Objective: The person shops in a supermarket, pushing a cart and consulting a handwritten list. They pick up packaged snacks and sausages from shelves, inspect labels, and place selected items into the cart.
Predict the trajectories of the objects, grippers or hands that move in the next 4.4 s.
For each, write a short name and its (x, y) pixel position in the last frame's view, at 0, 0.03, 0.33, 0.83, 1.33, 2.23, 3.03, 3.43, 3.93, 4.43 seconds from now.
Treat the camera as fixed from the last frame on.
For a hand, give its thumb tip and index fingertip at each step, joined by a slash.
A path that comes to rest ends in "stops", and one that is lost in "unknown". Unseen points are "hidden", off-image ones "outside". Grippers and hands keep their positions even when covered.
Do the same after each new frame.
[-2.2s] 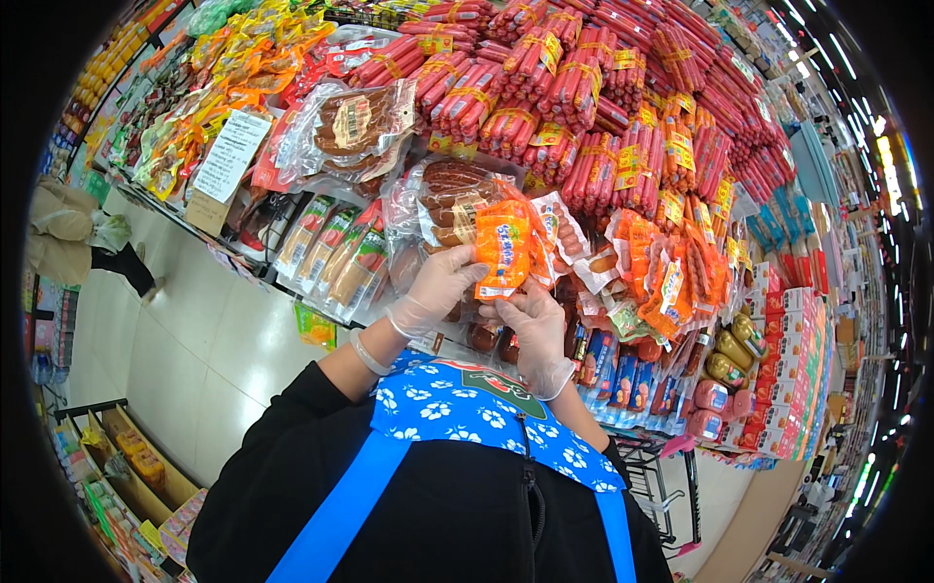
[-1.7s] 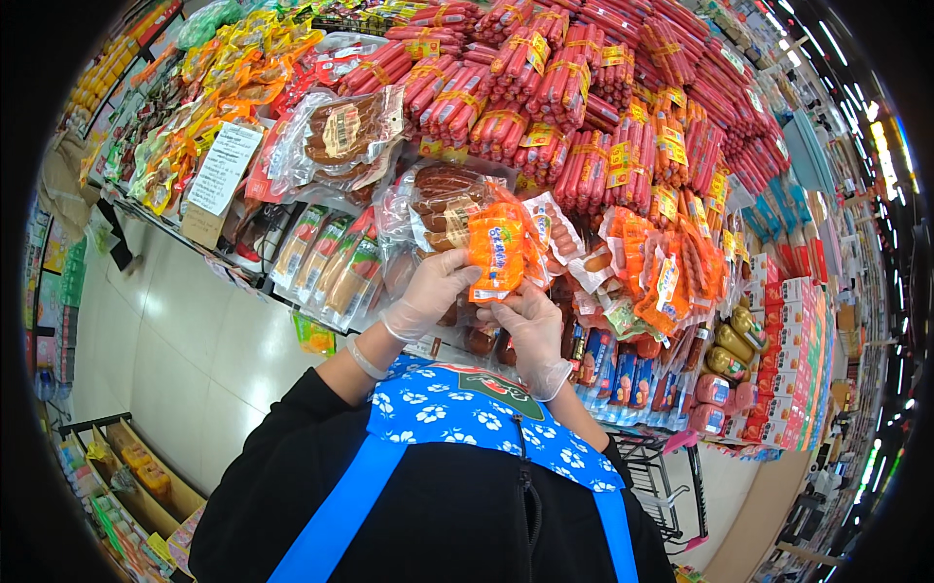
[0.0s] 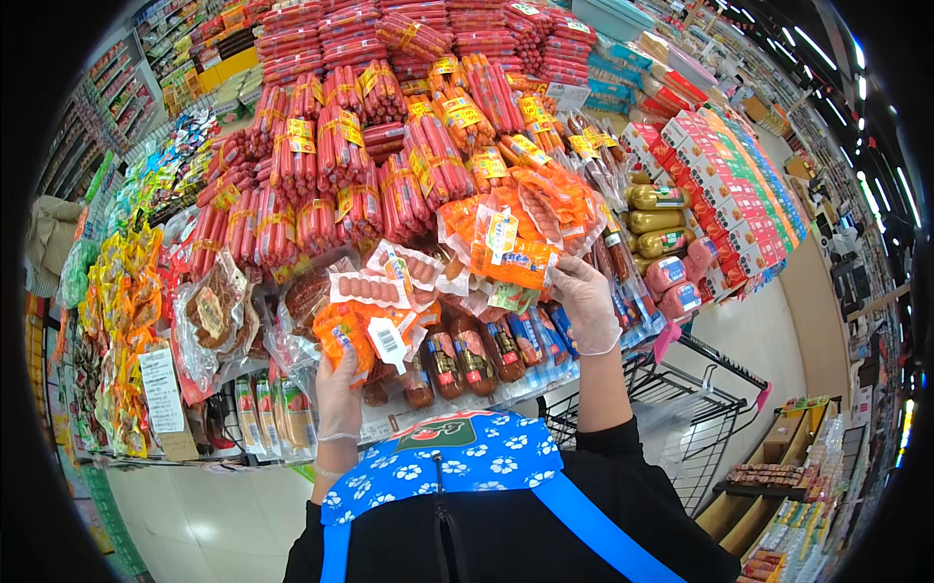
orange mini sausage pack bundle: (365, 318) (365, 319) (365, 320) (353, 326) (334, 338) (336, 338) (333, 338) (345, 332) (392, 293) (510, 379)
orange mini sausage pack bundle: (508, 245) (507, 245) (503, 247) (469, 217) (387, 306) (385, 309) (384, 309) (395, 294) (420, 337) (522, 415)
left hand: (347, 348)/(341, 333) (347, 348)/(341, 333) (349, 349)/(340, 334) (351, 344)/(344, 329) (354, 345)/(349, 331) (354, 346)/(351, 332) (353, 346)/(350, 332) (345, 354)/(351, 337) (326, 336)/(330, 315) (435, 398)/(429, 336)
right hand: (551, 269)/(552, 259) (551, 270)/(551, 261) (548, 272)/(544, 264) (517, 224)/(515, 235) (422, 325)/(430, 326) (420, 333)/(427, 332) (419, 335)/(426, 334) (403, 336)/(411, 339) (375, 404)/(384, 396) (481, 433)/(467, 363)

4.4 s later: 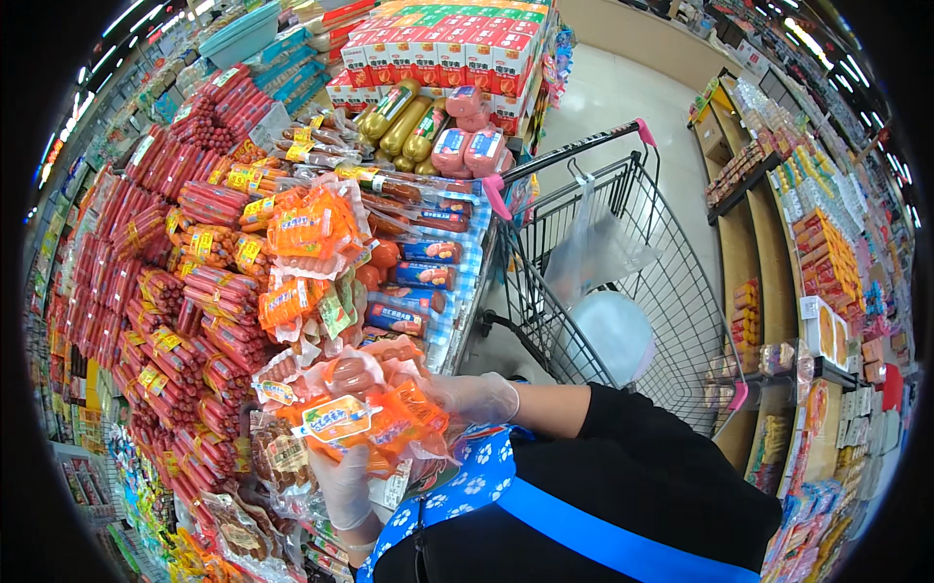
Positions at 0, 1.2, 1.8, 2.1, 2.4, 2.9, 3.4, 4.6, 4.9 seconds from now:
orange mini sausage pack bundle: (328, 408) (717, 269) (695, 224) (685, 209) (632, 232) (597, 248) (597, 246) hidden hidden
orange mini sausage pack bundle: (382, 412) (732, 275) (710, 227) (699, 213) (652, 235) (609, 257) (603, 243) hidden hidden
orange mini sausage pack bundle: (314, 227) (314, 227) (314, 227) (314, 227) (314, 227) (314, 227) (314, 227) (307, 241) (261, 273)
clear plastic bag: (591, 251) (591, 251) (577, 247) (575, 256) (569, 244) (569, 267) (587, 253) hidden hidden
left hand: (358, 447)/(322, 408) (622, 280)/(623, 266) (578, 258)/(581, 251) (574, 283)/(567, 282) (576, 297)/(570, 298) (567, 296)/(567, 295) (598, 294)/(598, 291) (358, 382)/(354, 366) (311, 333)/(318, 317)
right hand: (406, 439)/(358, 398) (713, 339)/(687, 327) (684, 294)/(666, 286) (676, 277)/(653, 265) (642, 265)/(619, 255) (591, 292)/(592, 289) (627, 293)/(629, 287) (315, 230)/(320, 198) (284, 229)/(301, 227)

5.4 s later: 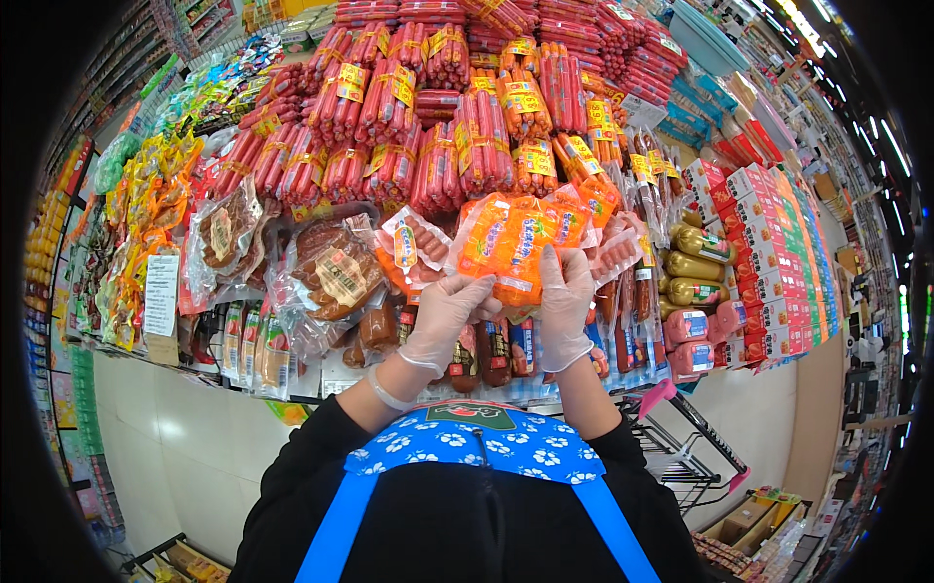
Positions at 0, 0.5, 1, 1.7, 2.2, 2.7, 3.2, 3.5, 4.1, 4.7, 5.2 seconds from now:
orange mini sausage pack bundle: (505, 248) (515, 248) (499, 289) (436, 353) stops
orange mini sausage pack bundle: (410, 251) (410, 251) (410, 251) (417, 248) (425, 260) (466, 264) (450, 253) (419, 258) (418, 266) stops
left hand: (488, 276)/(492, 290) (494, 283)/(496, 294) (406, 294)/(424, 313) (433, 279)/(402, 244) (382, 217)/(392, 196) (399, 261)/(384, 215) (417, 284)/(428, 259) (423, 294)/(424, 256) (423, 291)/(422, 247) (421, 291)/(420, 265) (412, 296)/(417, 257)
right hand: (548, 250)/(546, 259) (556, 254)/(550, 262) (542, 304)/(549, 307) (470, 345)/(473, 332) (435, 329)/(486, 224) (516, 274)/(496, 240) (491, 280)/(493, 253) (449, 323)/(463, 271) (471, 311)/(472, 302) (443, 325)/(450, 311) (455, 323)/(461, 322)

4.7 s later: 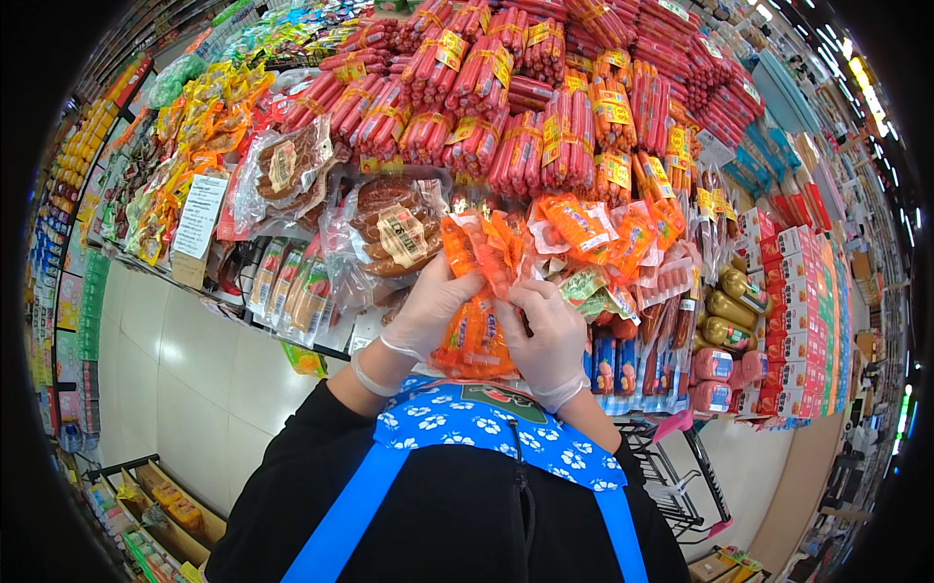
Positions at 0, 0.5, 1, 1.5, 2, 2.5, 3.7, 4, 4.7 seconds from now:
orange mini sausage pack bundle: (487, 251) (491, 247) (488, 246) (475, 302) (478, 322) (478, 318) (461, 356) (461, 356) hidden
orange mini sausage pack bundle: (572, 226) (572, 226) (572, 226) (572, 226) (572, 226) (584, 228) (505, 267) (504, 270) (483, 283)
left hand: (489, 268)/(490, 242) (481, 270)/(490, 234) (480, 274)/(489, 224) (454, 328)/(456, 274) (484, 334)/(496, 313) (492, 348)/(503, 323) (488, 254)/(496, 240) (486, 253)/(489, 242) (464, 274)/(471, 253)
right hand: (502, 306)/(514, 294) (516, 307)/(522, 307) (511, 313)/(519, 313) (477, 370)/(487, 365) (628, 246)/(630, 267) (618, 250)/(618, 268) (538, 314)/(530, 313) (541, 314)/(535, 318) (516, 337)/(510, 342)

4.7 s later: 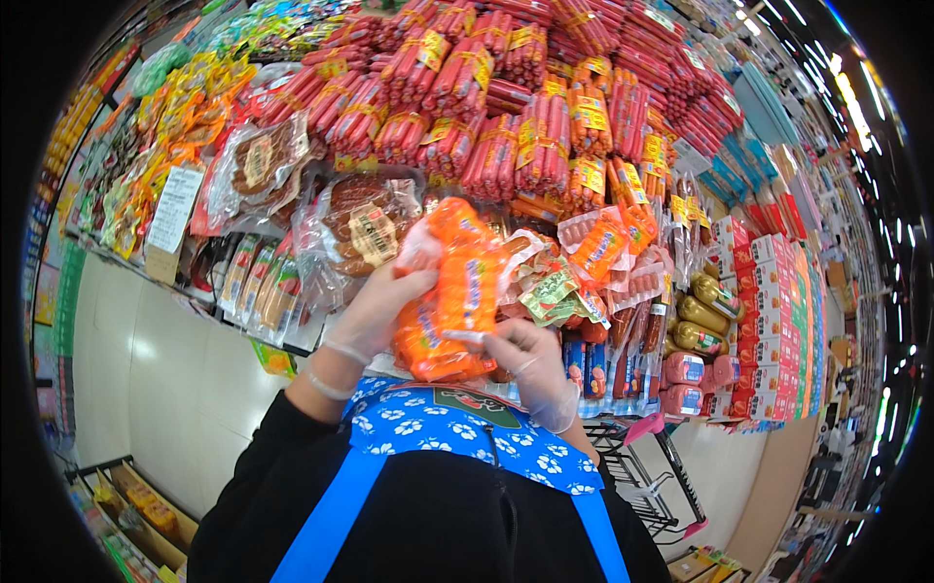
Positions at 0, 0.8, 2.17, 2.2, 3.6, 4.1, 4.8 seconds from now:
orange mini sausage pack bundle: (452, 284) (424, 303) (471, 332) (471, 332) (471, 332) hidden hidden
green and white sausage pack bundle: (552, 293) (537, 274) (456, 233) (456, 235) (466, 249) (453, 282) (423, 312)
left hand: (434, 275)/(441, 254) (469, 326)/(485, 294) (456, 251)/(449, 221) (455, 252)/(448, 220) (461, 271)/(453, 241) (431, 326)/(428, 277) (504, 282)/(513, 264)
right hand: (485, 339)/(480, 343) (537, 302)/(555, 266) (506, 294)/(513, 271) (507, 291)/(516, 268) (515, 296)/(532, 266) (481, 360)/(467, 329) (456, 379)/(441, 353)

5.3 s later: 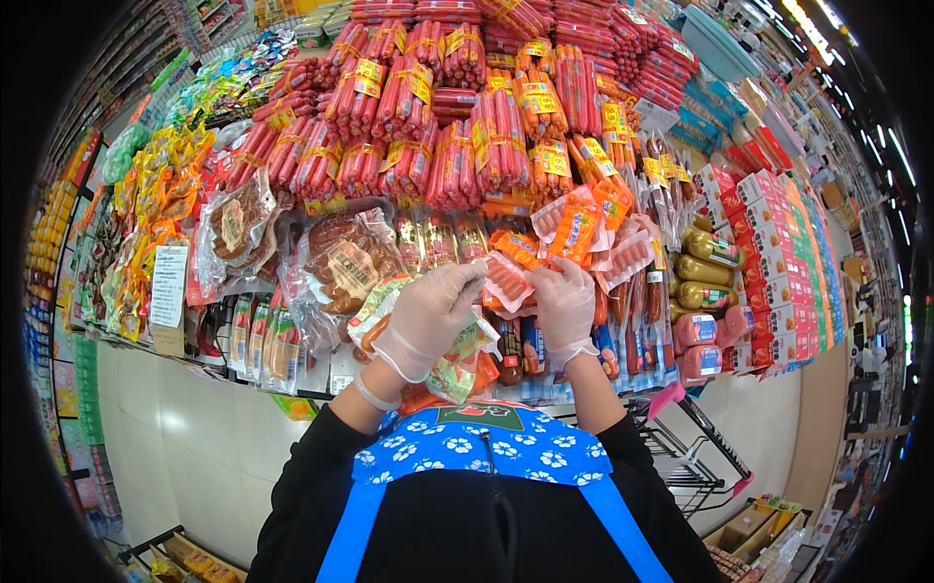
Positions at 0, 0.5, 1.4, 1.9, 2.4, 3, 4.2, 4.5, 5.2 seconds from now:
orange mini sausage pack bundle: (511, 270) (529, 236) (510, 269) (519, 291) (517, 293) (455, 333) (481, 354) (490, 355) (499, 359)
orange mini sausage pack bundle: (572, 227) (572, 227) (572, 227) (572, 227) (572, 227) (572, 227) (549, 257) (571, 261) (587, 264)
left hand: (476, 286)/(481, 271) (493, 294)/(471, 249) (472, 276)/(470, 235) (473, 270)/(487, 255) (472, 264)/(486, 256) (402, 296)/(420, 265) (483, 326)/(493, 302) stops
right hand: (541, 288)/(533, 271) (591, 223)/(583, 215) (548, 291)/(537, 296) (555, 328)/(544, 309) (548, 331)/(539, 313) (451, 390)/(439, 364) (564, 259)/(576, 246) (597, 228)/(599, 222) (608, 219)/(606, 219)

